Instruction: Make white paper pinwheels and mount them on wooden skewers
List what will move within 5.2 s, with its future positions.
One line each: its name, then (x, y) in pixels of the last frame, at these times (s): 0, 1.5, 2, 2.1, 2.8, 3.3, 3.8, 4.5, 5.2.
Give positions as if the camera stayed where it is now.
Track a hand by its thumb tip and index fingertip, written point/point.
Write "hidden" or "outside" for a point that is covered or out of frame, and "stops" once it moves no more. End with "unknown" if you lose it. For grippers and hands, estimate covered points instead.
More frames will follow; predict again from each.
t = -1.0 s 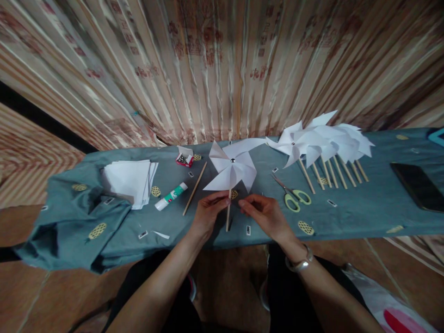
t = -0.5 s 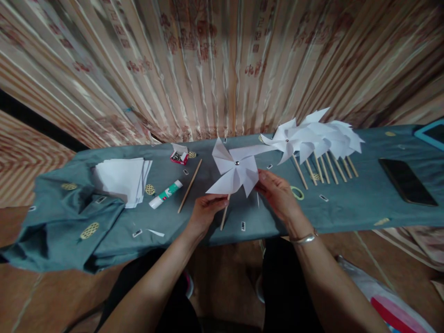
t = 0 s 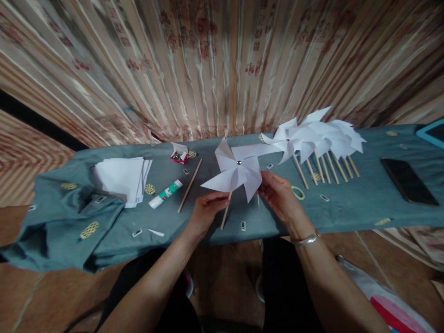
white paper pinwheel on a wooden stick: (237, 170) (239, 171) (238, 171) (244, 175) (252, 181) (253, 182) (252, 184) (252, 183) (258, 191)
left hand: (231, 202)/(230, 195) (238, 204)/(234, 197) (234, 206)/(232, 199) (235, 210)/(233, 202) (240, 216)/(236, 207) (238, 216)/(236, 206) (239, 216)/(236, 209) (238, 215)/(236, 208) (239, 221)/(238, 217)
right hand: (264, 174)/(255, 174) (251, 183)/(249, 184) (257, 190)/(253, 181) (267, 178)/(263, 173) (292, 161)/(265, 161) (284, 166)/(266, 162) (274, 171)/(268, 163) (278, 167)/(264, 164) (273, 169)/(268, 173)

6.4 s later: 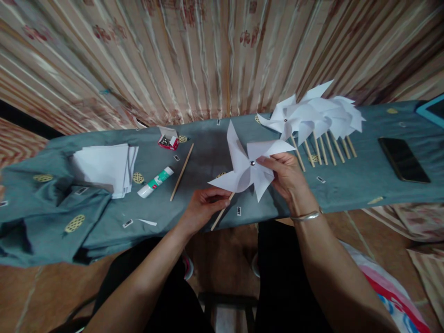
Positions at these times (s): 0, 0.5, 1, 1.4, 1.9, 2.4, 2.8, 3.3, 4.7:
white paper pinwheel on a wooden stick: (250, 169) (246, 165) (245, 162) (243, 161) (233, 155) (243, 161) stops
left hand: (232, 203)/(232, 196) (231, 200)/(231, 194) (232, 197)/(231, 191) (233, 196)/(230, 188) (225, 190)/(224, 182) (229, 196)/(226, 188) stops
right hand: (255, 160)/(259, 157) (252, 157)/(254, 157) (249, 156)/(249, 149) (246, 155)/(248, 147) (269, 151)/(252, 157) (261, 156)/(257, 146) (252, 165)/(251, 154) (247, 167)/(246, 160) (269, 156)/(268, 152)

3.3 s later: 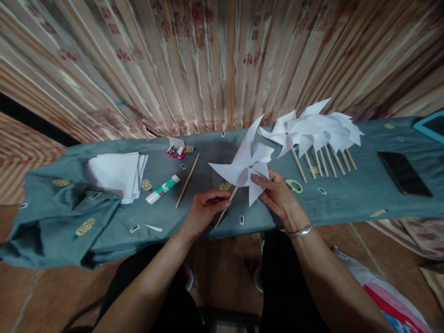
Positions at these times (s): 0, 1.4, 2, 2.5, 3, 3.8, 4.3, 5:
white paper pinwheel on a wooden stick: (248, 171) (248, 171) (237, 162) (243, 165) (243, 165) (239, 162) (241, 163) (246, 169)
left hand: (233, 203)/(233, 196) (233, 205)/(232, 197) (230, 196)/(227, 189) (234, 199)/(232, 192) (233, 197)/(231, 189) (232, 195)/(229, 188) (234, 196)/(231, 190) (235, 201)/(233, 194)
right hand: (251, 177)/(250, 170) (271, 168)/(270, 164) (267, 171)/(264, 173) (275, 164)/(275, 161) (266, 171)/(267, 168) (253, 180)/(251, 183) (244, 186)/(240, 190) (277, 163)/(272, 163)

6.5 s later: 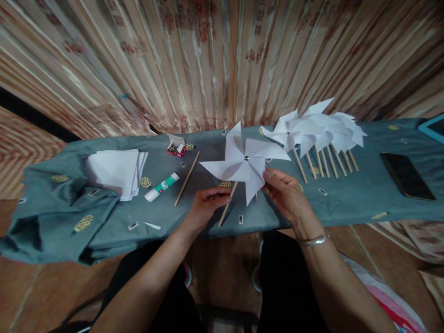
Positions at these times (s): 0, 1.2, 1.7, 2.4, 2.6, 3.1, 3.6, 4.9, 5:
white paper pinwheel on a wooden stick: (245, 166) (242, 165) (237, 161) (252, 174) (252, 174) (253, 174) (254, 174) (258, 179) (258, 181)
left hand: (234, 200)/(231, 191) (239, 200)/(234, 192) (231, 196)/(228, 189) (235, 205)/(234, 197) (236, 207)/(235, 198) (238, 207)/(235, 199) (238, 207)/(236, 199) (237, 207)/(238, 202) (237, 209)/(238, 204)
right hand: (264, 174)/(262, 173) (250, 180)/(248, 181) (278, 168)/(272, 177) (269, 178)/(267, 171) (266, 180)/(265, 174) (263, 181)/(265, 175) (263, 182)/(265, 175) (280, 170)/(275, 175) (281, 171)/(276, 173)

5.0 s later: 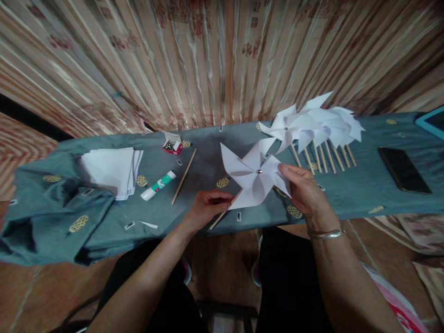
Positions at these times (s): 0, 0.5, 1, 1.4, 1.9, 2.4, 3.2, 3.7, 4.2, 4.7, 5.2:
right hand: (278, 167)/(273, 170) (278, 174)/(274, 175) (274, 175)/(268, 175) (263, 181)/(264, 176) (271, 174)/(266, 173) (261, 177)/(262, 172) (274, 183)/(267, 176) (265, 184)/(265, 182) (265, 183)/(264, 180) (264, 182)/(263, 179) (260, 176)/(261, 174)

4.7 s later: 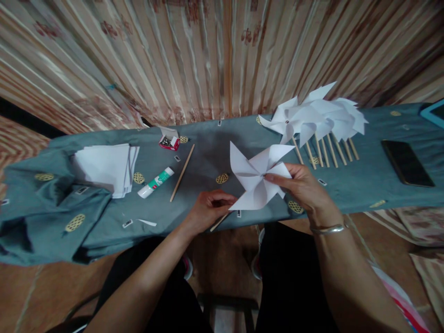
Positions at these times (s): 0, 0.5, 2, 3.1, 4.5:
white paper pinwheel on a wooden stick: (259, 180) (257, 175) (247, 164) (217, 143) (281, 126)
left hand: (235, 208)/(238, 204) (239, 206)/(236, 205) (236, 200)/(237, 194) (226, 179)/(221, 173) (237, 195)/(234, 187)
right hand: (264, 177)/(264, 175) (261, 172)/(261, 169) (250, 160)/(252, 157) (223, 192)/(227, 191) (291, 164)/(291, 166)

